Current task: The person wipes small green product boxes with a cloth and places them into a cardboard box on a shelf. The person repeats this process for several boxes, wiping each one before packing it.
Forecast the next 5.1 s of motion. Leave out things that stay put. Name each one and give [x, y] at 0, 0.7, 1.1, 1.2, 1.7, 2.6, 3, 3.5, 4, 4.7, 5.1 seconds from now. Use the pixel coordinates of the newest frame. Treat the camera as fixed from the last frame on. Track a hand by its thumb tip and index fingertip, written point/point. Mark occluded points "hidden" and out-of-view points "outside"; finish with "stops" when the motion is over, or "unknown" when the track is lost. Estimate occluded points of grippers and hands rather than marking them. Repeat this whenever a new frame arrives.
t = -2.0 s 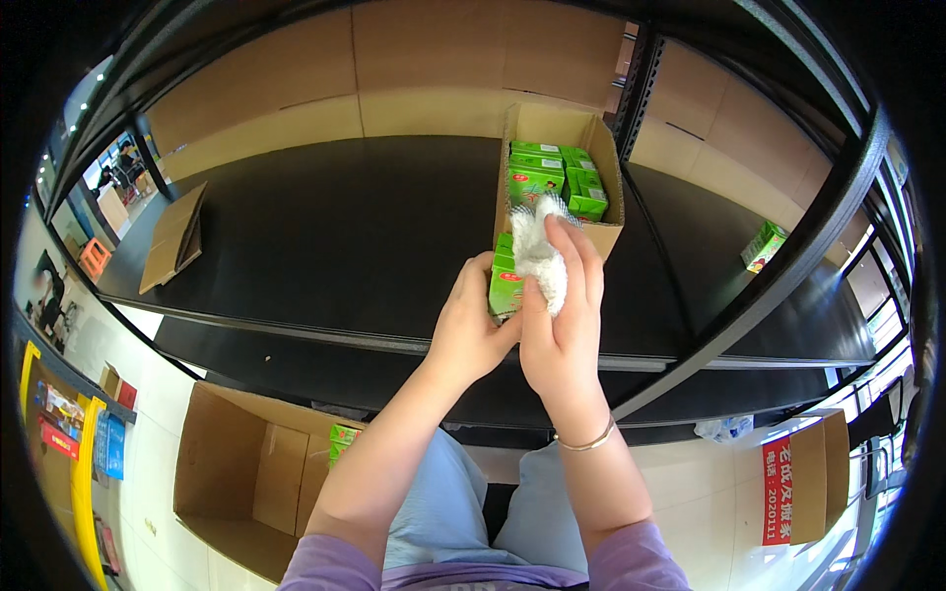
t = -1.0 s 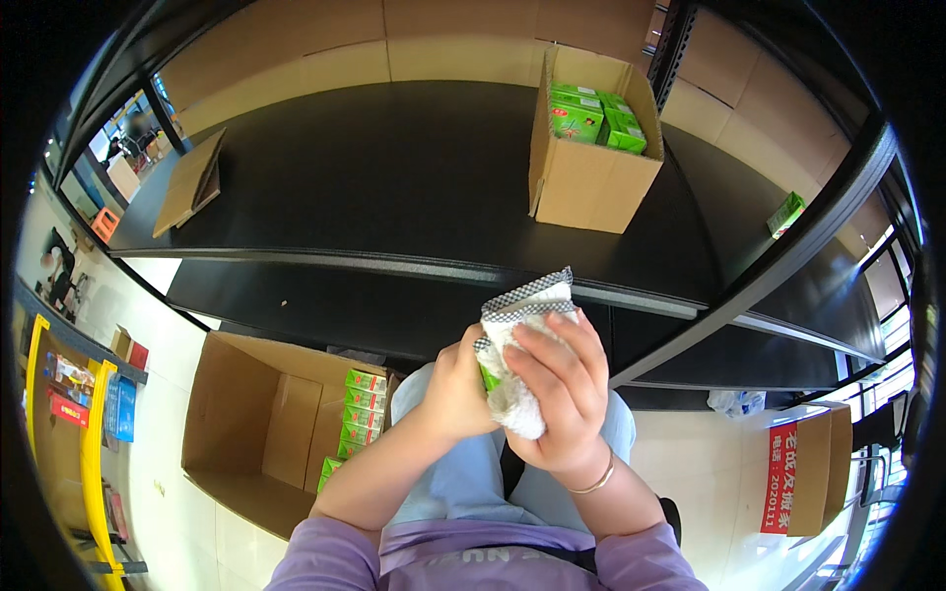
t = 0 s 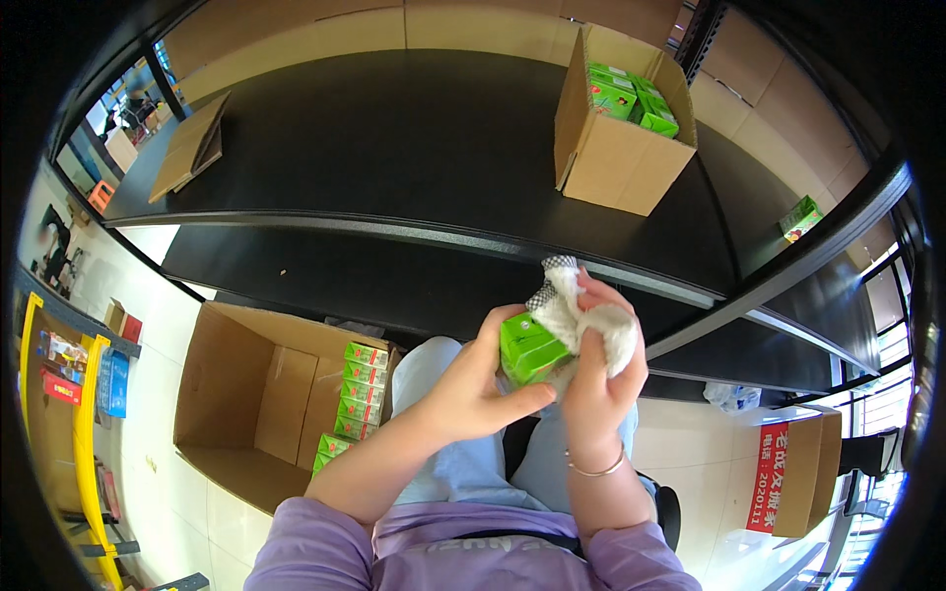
green juice carton: [532, 349] [507, 323] [519, 337] [520, 340] [523, 370] [513, 349] [511, 363] [511, 372] [512, 375] [511, 351] [501, 369]
white cloth with checkered trim: [584, 318] [532, 351] [538, 398] [542, 396] [589, 352] [530, 420] [540, 445] [559, 405] [554, 386] [518, 411] [524, 449]
left hand: [551, 390]/[530, 311] [474, 288]/[515, 286] [460, 279]/[528, 288] [463, 279]/[531, 288] [471, 285]/[544, 308] [455, 280]/[523, 305] [446, 280]/[519, 305] [457, 288]/[526, 306] [497, 308]/[540, 313] [448, 289]/[540, 315] [425, 282]/[529, 305]
right hand: [580, 335]/[585, 302] [523, 403]/[499, 372] [530, 446]/[520, 435] [533, 439]/[526, 428] [574, 390]/[567, 347] [524, 468]/[518, 444] [530, 472]/[530, 461] [561, 441]/[546, 420] [548, 423]/[543, 387] [521, 450]/[510, 425] [534, 485]/[521, 464]

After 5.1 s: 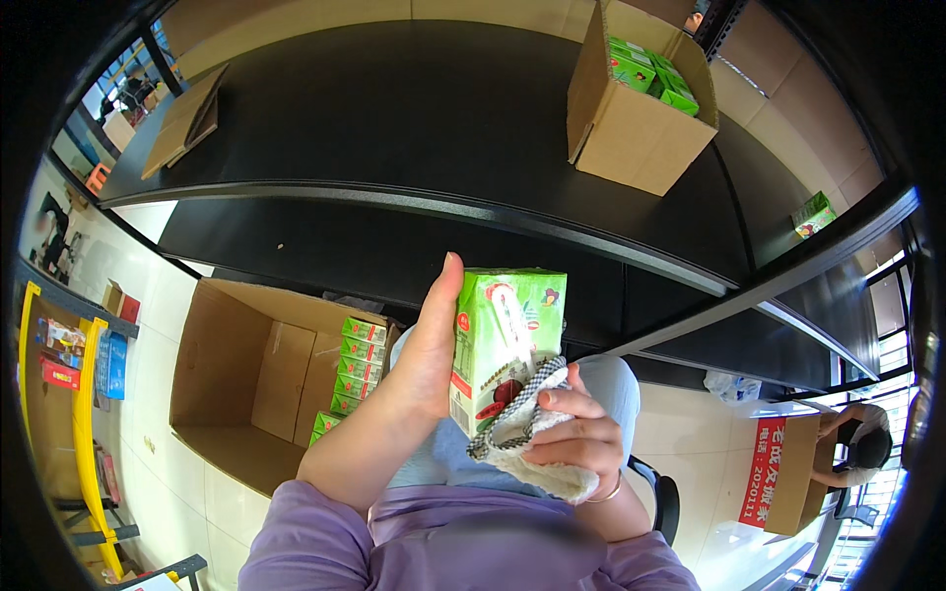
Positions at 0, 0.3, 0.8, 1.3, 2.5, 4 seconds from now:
green juice carton: [507, 350] [511, 373] [540, 372] [502, 366] [523, 378] [549, 378]
white cloth with checkered trim: [529, 436] [569, 382] [608, 325] [548, 375] [573, 419] [595, 403]
left hand: [427, 255]/[538, 283] [473, 270]/[560, 307] [497, 276]/[553, 303] [487, 277]/[545, 299] [482, 275]/[552, 313] [525, 323]/[528, 273]
right hand: [538, 475]/[525, 452] [561, 427]/[559, 394] [594, 358]/[599, 308] [539, 426]/[538, 389] [536, 450]/[546, 453] [551, 415]/[567, 325]

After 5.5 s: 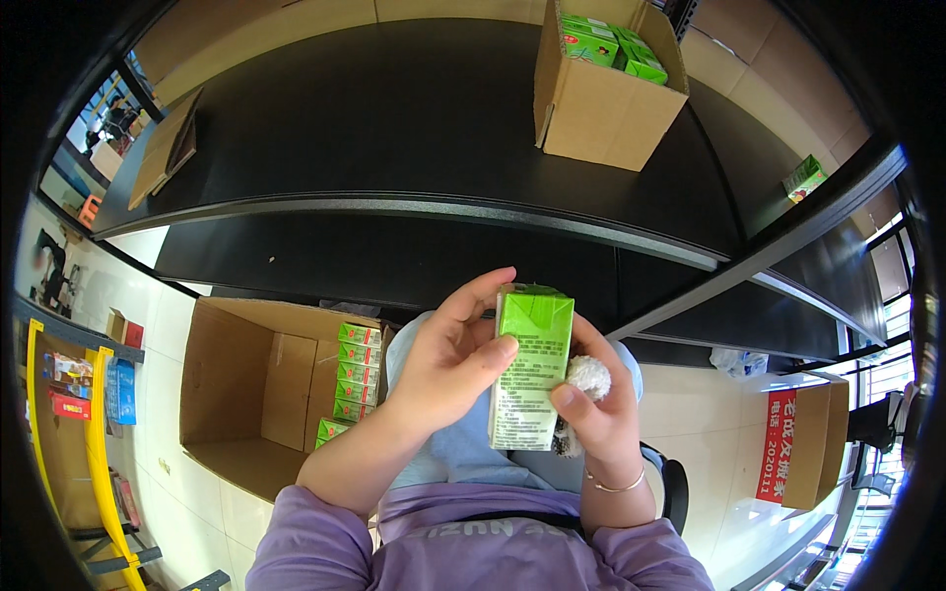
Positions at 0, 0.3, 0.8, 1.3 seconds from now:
green juice carton: [531, 368] [532, 368] [538, 330] [564, 346]
white cloth with checkered trim: [585, 381] [585, 381] [589, 381] [598, 398]
left hand: [513, 345]/[512, 272] [516, 351]/[513, 271] [532, 383]/[525, 279] [543, 394]/[556, 305]
right hand: [548, 393]/[558, 310] [545, 394]/[558, 311] [551, 388]/[563, 327] [538, 398]/[581, 330]

